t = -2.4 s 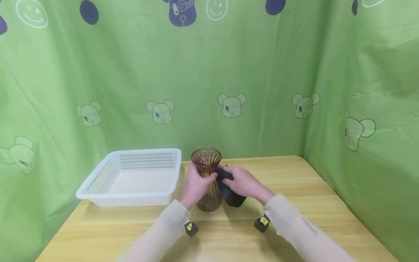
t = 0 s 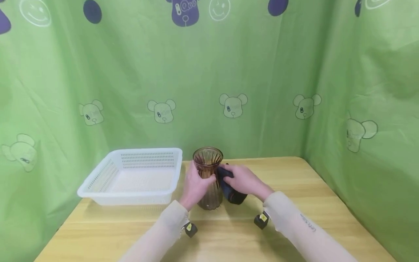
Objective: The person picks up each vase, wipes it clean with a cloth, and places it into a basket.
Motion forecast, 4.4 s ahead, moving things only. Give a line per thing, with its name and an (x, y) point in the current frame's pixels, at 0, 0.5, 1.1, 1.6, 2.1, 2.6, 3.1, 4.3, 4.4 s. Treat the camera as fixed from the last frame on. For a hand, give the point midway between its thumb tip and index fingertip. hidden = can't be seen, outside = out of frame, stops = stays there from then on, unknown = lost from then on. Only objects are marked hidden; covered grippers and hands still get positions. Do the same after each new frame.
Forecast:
dark folded cloth: (231, 186) (232, 193) (232, 193) (231, 186) (233, 203) (230, 181) (232, 199) (232, 199) (232, 203)
right hand: (232, 171) (231, 177) (231, 177) (231, 172) (233, 188) (230, 167) (231, 184) (231, 183) (232, 187)

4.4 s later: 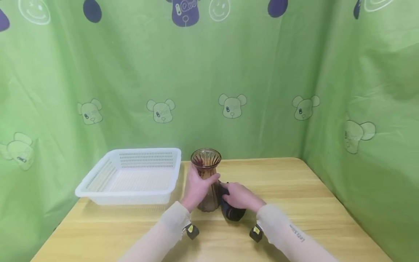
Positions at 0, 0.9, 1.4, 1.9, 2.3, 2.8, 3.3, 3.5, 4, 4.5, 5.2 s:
dark folded cloth: (230, 204) (227, 186) (229, 203) (227, 187) (228, 191) (230, 202) (227, 182) (227, 188) (229, 204) (228, 186) (230, 206)
right hand: (230, 187) (228, 170) (230, 188) (228, 170) (228, 175) (230, 187) (227, 167) (227, 172) (230, 188) (228, 169) (229, 189)

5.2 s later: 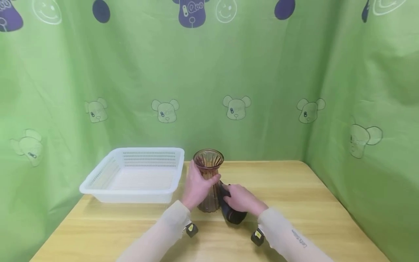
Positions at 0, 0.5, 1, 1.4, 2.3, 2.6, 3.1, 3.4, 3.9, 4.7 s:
dark folded cloth: (232, 207) (232, 193) (230, 191) (232, 206) (232, 190) (233, 200) (234, 198) (231, 182) (232, 201) (230, 183)
right hand: (232, 190) (232, 175) (230, 176) (231, 189) (232, 174) (232, 183) (232, 180) (231, 166) (231, 184) (231, 165)

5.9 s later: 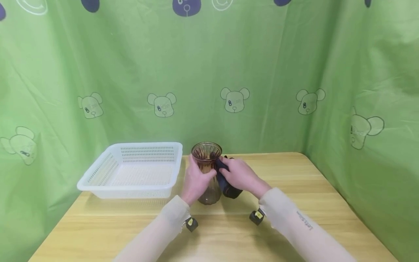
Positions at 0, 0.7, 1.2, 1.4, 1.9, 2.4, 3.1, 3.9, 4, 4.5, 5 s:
dark folded cloth: (228, 180) (232, 198) (229, 179) (229, 187) (232, 198) (229, 181) (231, 195) (229, 192) (229, 196) (228, 188) (227, 187)
right hand: (229, 163) (231, 181) (230, 161) (229, 169) (231, 182) (229, 163) (230, 177) (229, 176) (230, 180) (229, 171) (228, 171)

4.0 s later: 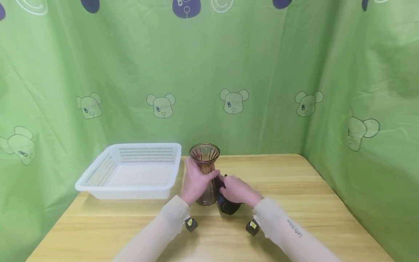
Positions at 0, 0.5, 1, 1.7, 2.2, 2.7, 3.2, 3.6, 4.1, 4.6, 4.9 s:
ribbed amber glass vase: (206, 175) (204, 173) (205, 174) (203, 173) (204, 173) (204, 172) (206, 173) (205, 173) (205, 173) (201, 164) (191, 152)
dark folded cloth: (228, 197) (227, 189) (226, 188) (226, 191) (224, 185) (226, 198) (225, 179) (227, 196) (230, 195) (230, 194) (227, 189)
left hand: (219, 161) (216, 162) (217, 161) (214, 161) (215, 161) (215, 160) (218, 160) (217, 160) (219, 162) (214, 152) (205, 140)
right hand: (229, 181) (228, 172) (227, 172) (227, 174) (226, 168) (229, 184) (228, 162) (229, 180) (235, 177) (233, 173) (225, 164)

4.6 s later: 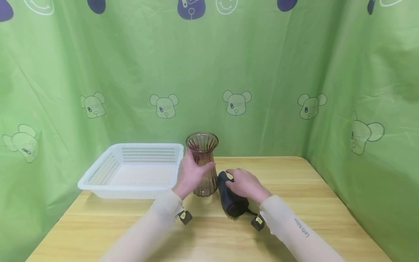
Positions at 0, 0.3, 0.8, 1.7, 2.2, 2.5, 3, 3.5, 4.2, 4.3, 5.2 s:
ribbed amber glass vase: (204, 165) (194, 152) (165, 139) (143, 144) (143, 151) (139, 156) (141, 164) (142, 170) stops
left hand: (217, 153) (207, 140) (180, 126) (159, 134) (163, 146) (164, 154) (164, 167) (161, 170) (165, 170) (165, 169) (173, 164)
right hand: (235, 175) (227, 165) (210, 159) (186, 165) (187, 167) (188, 167) (188, 168) (187, 167) (187, 167) (187, 166) (200, 163)

